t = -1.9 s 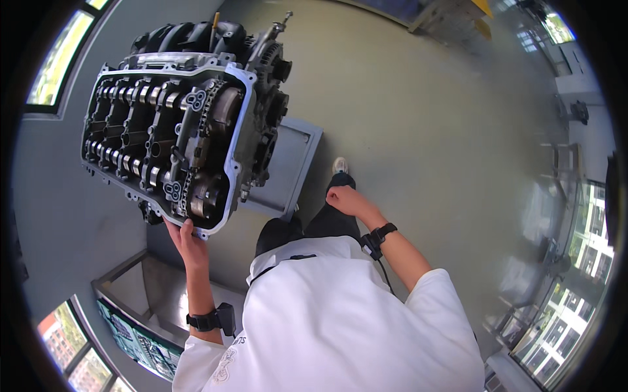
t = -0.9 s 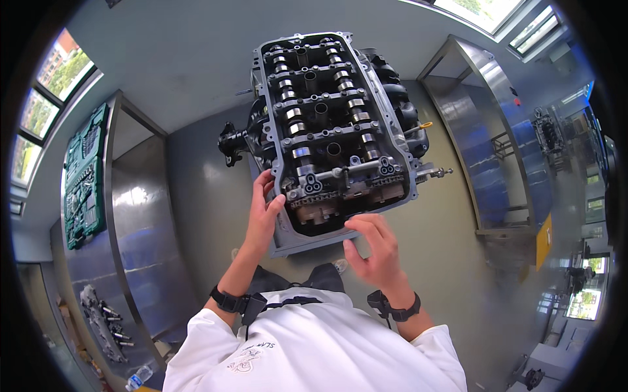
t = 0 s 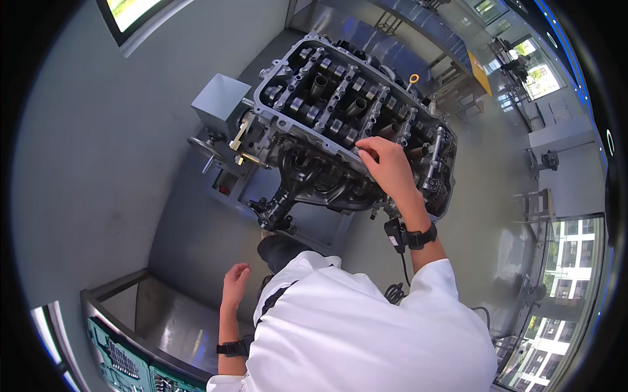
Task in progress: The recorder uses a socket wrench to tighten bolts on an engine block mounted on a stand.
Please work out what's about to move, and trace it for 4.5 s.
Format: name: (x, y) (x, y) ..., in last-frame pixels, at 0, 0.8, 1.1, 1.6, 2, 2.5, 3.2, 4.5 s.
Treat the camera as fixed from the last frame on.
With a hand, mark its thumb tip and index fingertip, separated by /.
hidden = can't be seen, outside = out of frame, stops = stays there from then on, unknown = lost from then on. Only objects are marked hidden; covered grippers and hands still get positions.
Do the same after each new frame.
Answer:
engine block assembly: (353, 132) (353, 132) (353, 132) (353, 132) (353, 132) (353, 132) (361, 147) (302, 113)
metal crank handwheel: (204, 151) (204, 151) (204, 151) (204, 151) (204, 151) (213, 161) (217, 171) (209, 154)
left hand: (249, 267)/(251, 263) (187, 159)/(192, 152) (214, 124)/(222, 107) (251, 109)/(265, 98) (249, 112)/(264, 102) (235, 117)/(251, 111) (230, 118)/(246, 114) (228, 106)/(243, 104)
right hand: (364, 150)/(362, 143) (263, 212)/(279, 202) (236, 189)/(251, 183) (202, 204)/(209, 210) (218, 187)/(228, 192) (228, 181)/(228, 189) (224, 179)/(226, 185) (206, 165)/(204, 173)

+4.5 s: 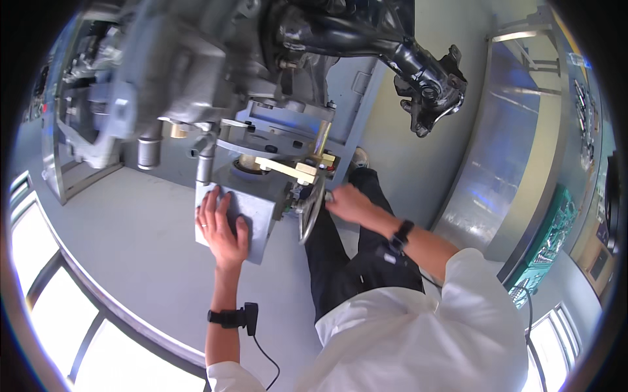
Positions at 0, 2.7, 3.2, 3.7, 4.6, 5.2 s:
engine block assembly: (226, 64) (322, 82) (365, 72) (355, 87) (186, 39) outside
metal crank handwheel: (312, 207) (342, 198) (342, 191) (322, 198) (335, 188) hidden
left hand: (243, 214)/(231, 189) (245, 196)/(240, 170) (240, 193)/(235, 170) (223, 201)/(217, 177) (268, 197)/(257, 179) (269, 188)/(254, 166)
right hand: (327, 208)/(336, 207) (334, 198)/(341, 192) (341, 180)/(351, 181) (329, 190)/(329, 185) (320, 230)/(322, 226) (315, 218)/(321, 219)

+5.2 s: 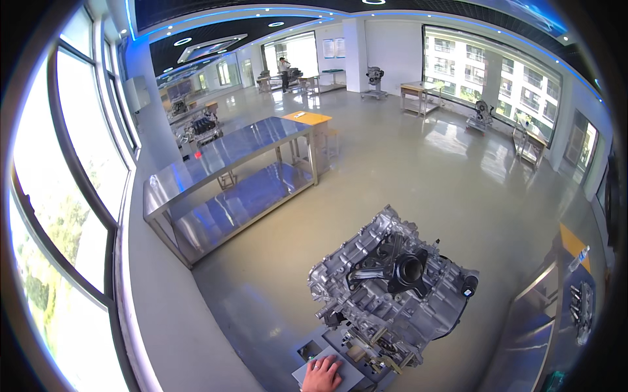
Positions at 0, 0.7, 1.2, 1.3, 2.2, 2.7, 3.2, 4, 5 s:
engine block assembly: (392, 286) (392, 285) (390, 284) (389, 284) (383, 291) (376, 295) (388, 293) (388, 334) (401, 308)
left hand: (340, 377)/(339, 363) (339, 378)/(337, 362) (336, 379)/(332, 364) (334, 379)/(330, 364) (323, 384)/(320, 368) (324, 387)/(321, 371) (328, 376)/(329, 362) (329, 379)/(331, 365) (340, 379)/(339, 366)

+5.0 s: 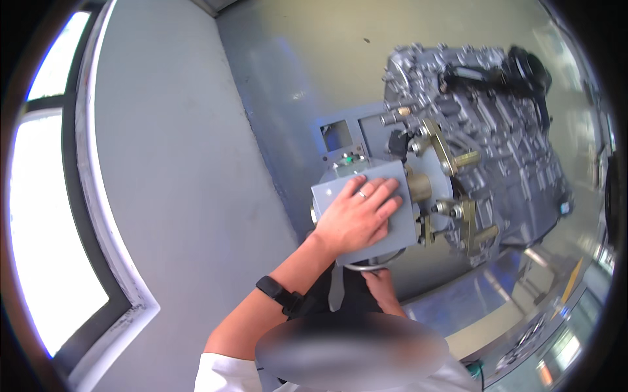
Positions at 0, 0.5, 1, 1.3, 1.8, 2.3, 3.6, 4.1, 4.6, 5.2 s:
engine block assembly: (481, 147) (496, 125) (482, 129) (481, 132) (485, 137) (491, 138) (487, 124) (484, 121) (478, 122) (467, 127)
metal crank handwheel: (373, 262) (398, 257) (391, 252) (389, 253) (391, 253) (376, 257) (360, 240) (363, 246) (363, 241) hidden
left hand: (381, 212)/(392, 190) (403, 220)/(413, 195) (390, 222)/(398, 197) (390, 222)/(401, 197) (393, 220)/(403, 195) (384, 225)/(395, 204) (360, 208)/(372, 184) (361, 210)/(374, 187) (368, 209)/(381, 186) (256, 59)/(261, 57)
right hand: (356, 267)/(357, 266) (359, 251)/(360, 249) (342, 243)/(343, 244) (344, 244)/(345, 246) (348, 242)/(350, 244) (357, 235)/(359, 237) (343, 263)/(347, 265) (339, 262)/(343, 264) (373, 228)/(379, 230) (286, 299)/(283, 306)

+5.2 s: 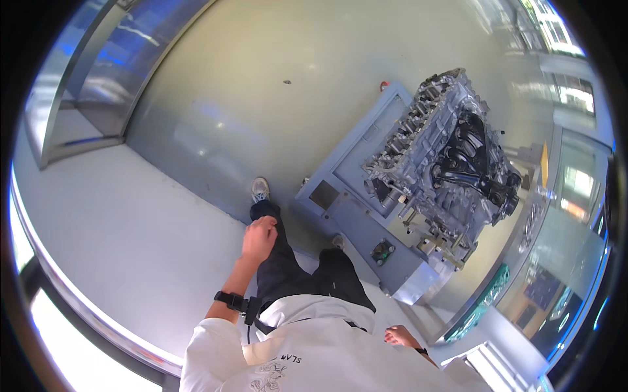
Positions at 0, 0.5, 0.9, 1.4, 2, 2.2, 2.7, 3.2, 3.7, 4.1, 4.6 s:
small dark metal rocker arm: (286, 81) (286, 81) (286, 81) (286, 81) (286, 81) (286, 81) (286, 81) (286, 81) (288, 84) (288, 83) (267, 81)
left hand: (275, 226)/(276, 221) (225, 144)/(225, 142) (254, 82)/(258, 78) (266, 86)/(277, 79) (279, 83)/(283, 82) (276, 84)/(282, 83) (281, 84)/(287, 81) (281, 88)/(286, 85) (279, 92)/(282, 91) (281, 93)/(285, 91) (252, 92)/(253, 90)
right hand: (386, 329)/(385, 332) (322, 257)/(320, 263) (307, 149)/(307, 151) (315, 121)/(317, 122) (305, 116)/(307, 117) (303, 121)/(304, 123) (300, 132)/(302, 133) (297, 149)/(299, 151) (295, 144)/(297, 147) (304, 136)/(306, 139) (363, 109)/(368, 113)

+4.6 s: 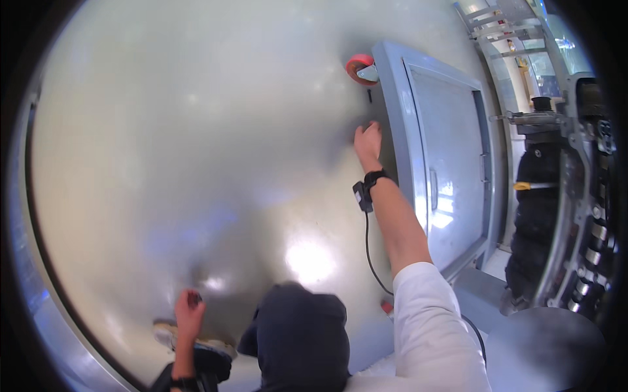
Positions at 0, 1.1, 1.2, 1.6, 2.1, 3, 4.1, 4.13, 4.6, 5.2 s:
engine block assembly: (564, 206) (564, 206) (564, 206) (564, 206) (564, 206) (564, 206) (598, 225) (597, 228) (589, 229) (585, 221)
metal crank handwheel: hidden hidden hidden hidden hidden (583, 327) (566, 311) (566, 312) (560, 315) (551, 314)
small dark metal rocker arm: (196, 298) (431, 268) (428, 267) (429, 247) hidden hidden hidden hidden hidden hidden
small dark bolt: (370, 96) (438, 247) (439, 246) hidden hidden hidden hidden hidden hidden hidden
left hand: (202, 303)/(198, 296) (418, 275)/(425, 257) (407, 260)/(413, 244) (269, 194)/(267, 187) (299, 212)/(293, 200) (548, 383)/(554, 373) (555, 354)/(561, 344) (556, 354)/(562, 344) (561, 349)/(568, 340) (564, 350)/(570, 346)
right hand: (361, 125)/(371, 123) (424, 245)/(417, 243) (429, 245)/(425, 245) (424, 246)/(424, 245) (401, 336)/(401, 331) (545, 353)/(544, 350) (534, 329)/(532, 324) (536, 321)/(534, 316) (542, 300)/(542, 293) (538, 300)/(534, 301)

